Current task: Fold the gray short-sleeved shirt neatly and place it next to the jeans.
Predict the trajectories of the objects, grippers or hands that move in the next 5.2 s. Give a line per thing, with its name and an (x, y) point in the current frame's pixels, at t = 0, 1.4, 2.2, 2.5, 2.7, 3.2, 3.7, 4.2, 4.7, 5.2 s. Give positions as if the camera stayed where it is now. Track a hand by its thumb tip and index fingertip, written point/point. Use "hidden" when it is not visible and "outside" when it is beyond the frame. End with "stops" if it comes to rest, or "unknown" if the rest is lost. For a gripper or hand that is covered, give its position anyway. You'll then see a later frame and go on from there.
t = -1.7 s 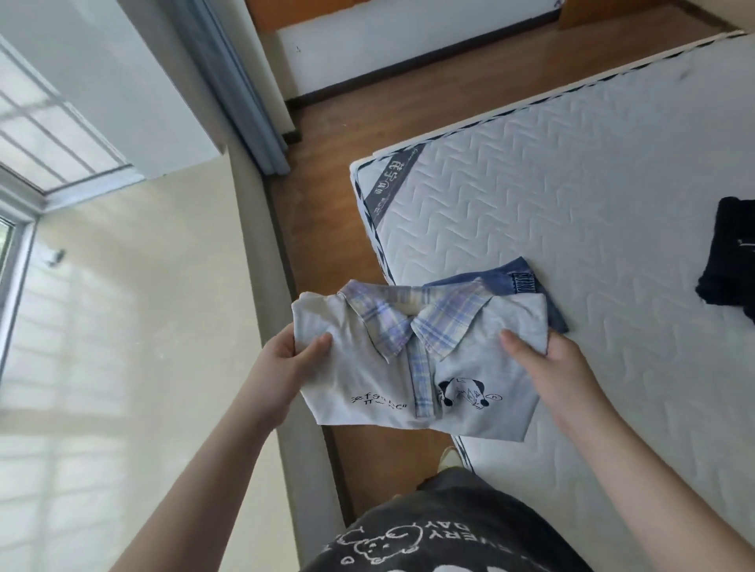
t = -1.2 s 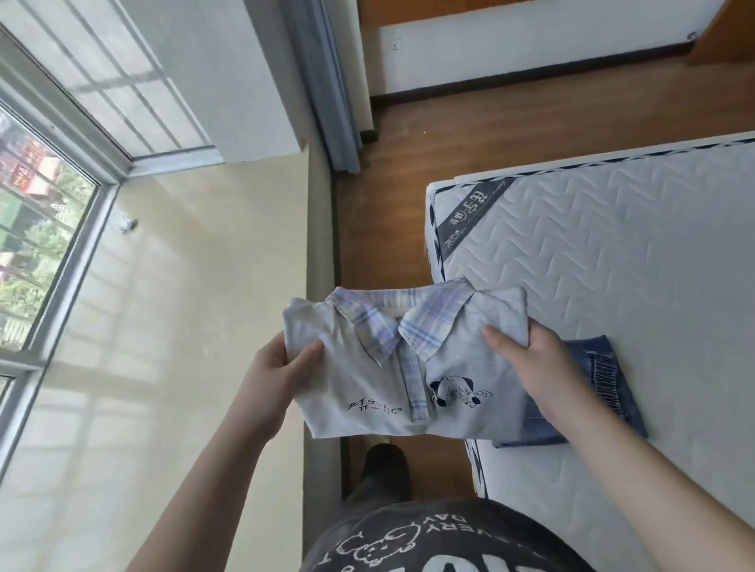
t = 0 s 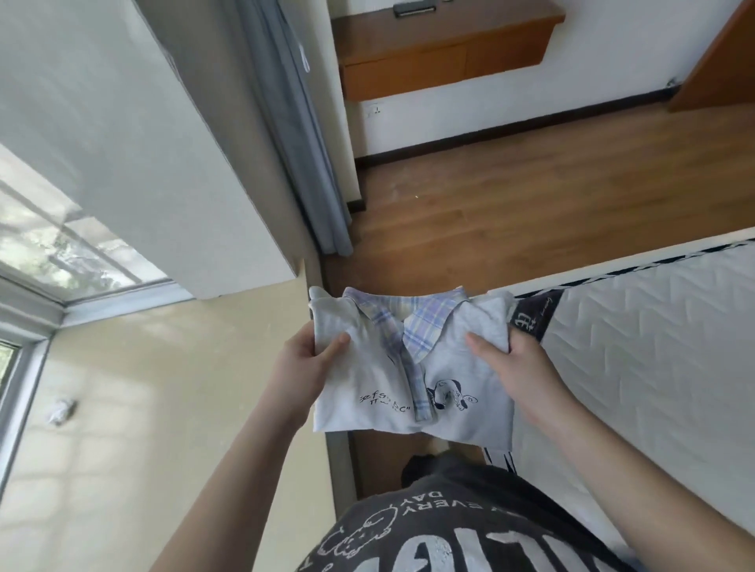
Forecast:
gray shirt with plaid collar: (413, 368) (535, 183) (613, 197) (600, 207) (584, 230) (586, 285) (600, 307) (591, 327) (583, 389) (571, 404)
left hand: (348, 334)/(350, 331) (526, 131)/(530, 133) (644, 145)/(661, 148) (664, 167)/(676, 170) (662, 191)/(670, 196) (652, 246)/(669, 255) (673, 281)/(686, 293) (647, 312)/(661, 323) (658, 405)/(658, 409) (663, 455)/(658, 455)
right hand: (464, 332)/(462, 332) (584, 188)/(586, 189) (637, 197)/(626, 207) (606, 199)/(601, 208) (572, 225)/(569, 234) (558, 284)/(558, 288) (567, 303)/(571, 308) (556, 325)/(557, 339) (547, 416)/(556, 422) (572, 481)/(552, 482)

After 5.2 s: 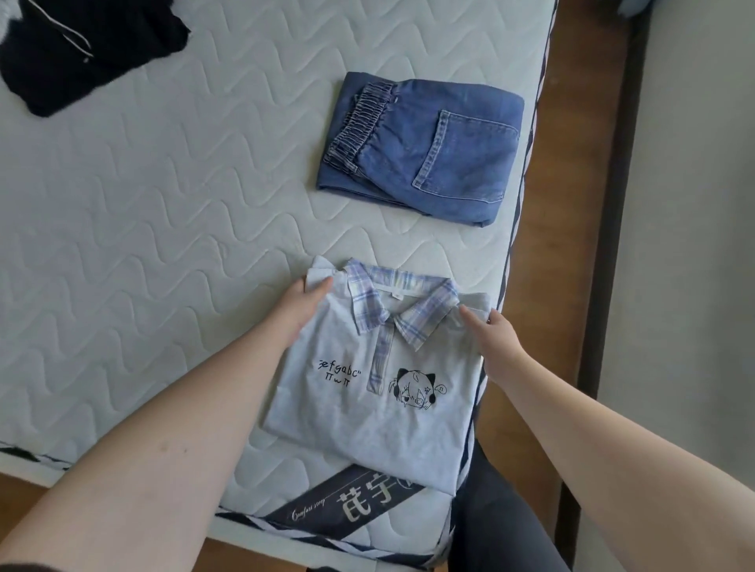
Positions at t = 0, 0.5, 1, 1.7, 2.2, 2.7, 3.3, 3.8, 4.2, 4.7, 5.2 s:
gray shirt with plaid collar: (380, 372) (387, 345) (390, 333) (385, 331) (385, 341) stops
left hand: (334, 279)/(333, 279) (322, 263)/(326, 246) (338, 290)/(324, 290) (291, 375)/(286, 382) (293, 372)/(284, 350) (355, 365)/(349, 333) (347, 287)/(333, 258) (350, 283)/(341, 258) (327, 260)/(311, 228) (379, 265)/(368, 231) (373, 272)/(356, 241)
right hand: (457, 303)/(466, 308) (468, 289)/(465, 282) (454, 330)/(472, 346) (437, 417)/(452, 432) (448, 428)/(462, 441) (381, 380)/(399, 350) (424, 301)/(455, 277) (449, 300)/(479, 275) (446, 290)/(475, 265) (421, 272)/(449, 245) (418, 276)/(451, 249)

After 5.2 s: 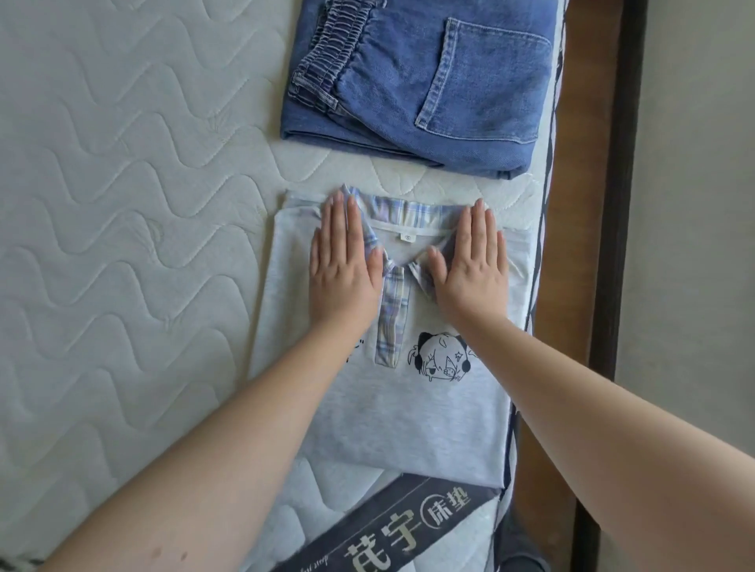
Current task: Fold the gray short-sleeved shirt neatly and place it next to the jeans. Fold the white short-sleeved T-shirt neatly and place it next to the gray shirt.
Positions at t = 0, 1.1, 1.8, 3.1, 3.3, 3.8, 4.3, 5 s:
left hand: (371, 246)/(344, 206) (346, 462)/(324, 413) outside unknown
right hand: (431, 249)/(472, 210) (429, 469)/(439, 423) outside unknown

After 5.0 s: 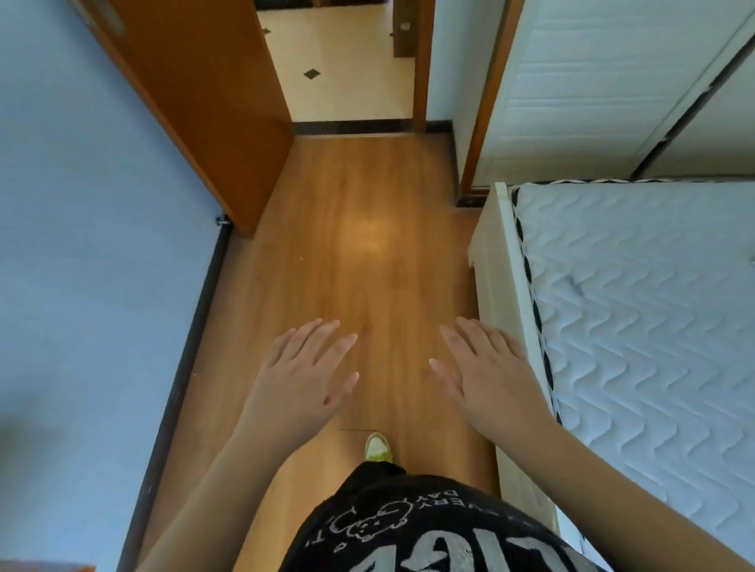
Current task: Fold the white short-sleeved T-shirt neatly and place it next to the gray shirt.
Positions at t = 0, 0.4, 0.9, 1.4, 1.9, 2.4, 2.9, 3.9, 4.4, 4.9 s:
left hand: (351, 372)/(346, 341) (348, 230)/(349, 215) (410, 123)/(408, 117) (420, 34)/(424, 41) (484, 15)/(492, 17) (590, 2)/(609, 2) (692, 20)/(714, 36) (720, 61)/(736, 84) outside outside
right hand: (441, 356)/(453, 337) (423, 242)/(433, 229) (446, 126)/(454, 115) (446, 68)/(458, 63) (503, 34)/(522, 45) (593, 32)/(613, 40) (675, 42)/(704, 53) (701, 70)/(721, 89) (754, 74)/outside outside

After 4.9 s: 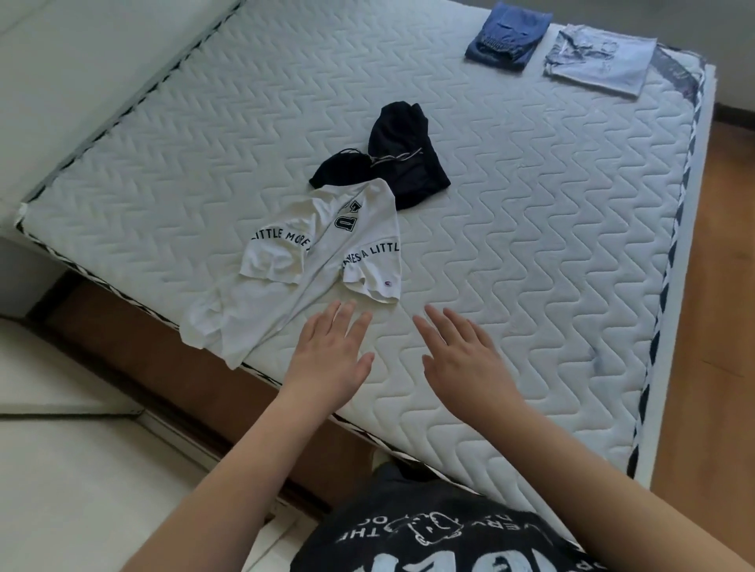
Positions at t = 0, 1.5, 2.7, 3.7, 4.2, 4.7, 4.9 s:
white T-shirt with black lettering: (304, 265) (304, 265) (304, 241) (331, 270) (343, 267) (353, 274) (339, 277)
left hand: (372, 345)/(367, 301) (219, 307)/(219, 294) (214, 266)/(205, 266) (307, 279)/(312, 280) (344, 208)/(356, 210) (300, 147)/(311, 148) (294, 153)/(302, 140)
right hand: (427, 352)/(419, 312) (260, 308)/(262, 292) (267, 299)/(270, 311) (377, 305)/(371, 303) (347, 355)/(365, 323) (423, 319)/(414, 332) (397, 319)/(405, 324)

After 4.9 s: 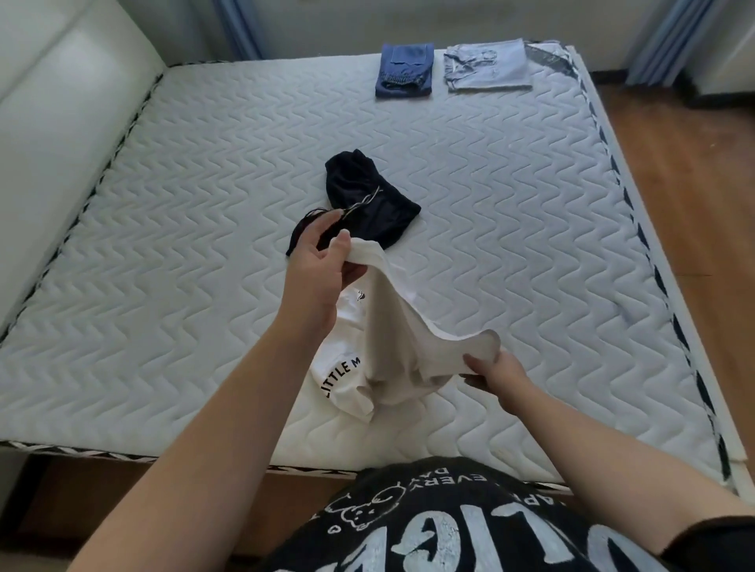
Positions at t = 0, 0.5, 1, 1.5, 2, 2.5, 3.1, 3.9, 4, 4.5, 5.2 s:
white T-shirt with black lettering: (389, 336) (392, 333) (403, 327) (433, 244) (439, 275) (434, 316) (431, 340) (450, 325) (455, 305) (478, 105) (493, 172)
left hand: (344, 234)/(345, 219) (331, 236)/(321, 215) (320, 232)/(318, 245) (314, 75)/(325, 96) (303, 186)/(313, 202) (280, 248)/(291, 261) (304, 339)/(304, 341) (360, 311)/(367, 320) (368, 262)/(377, 272) outside (366, 179)/(367, 193)
right hand: (465, 353)/(470, 354) (517, 378)/(507, 384) (517, 316)/(514, 330) (579, 172)/(574, 164) (600, 233)/(604, 242) (598, 349)/(598, 339) (563, 369)/(553, 358) (578, 330)/(570, 332) (589, 271)/(580, 280) outside (666, 171)/(660, 182)

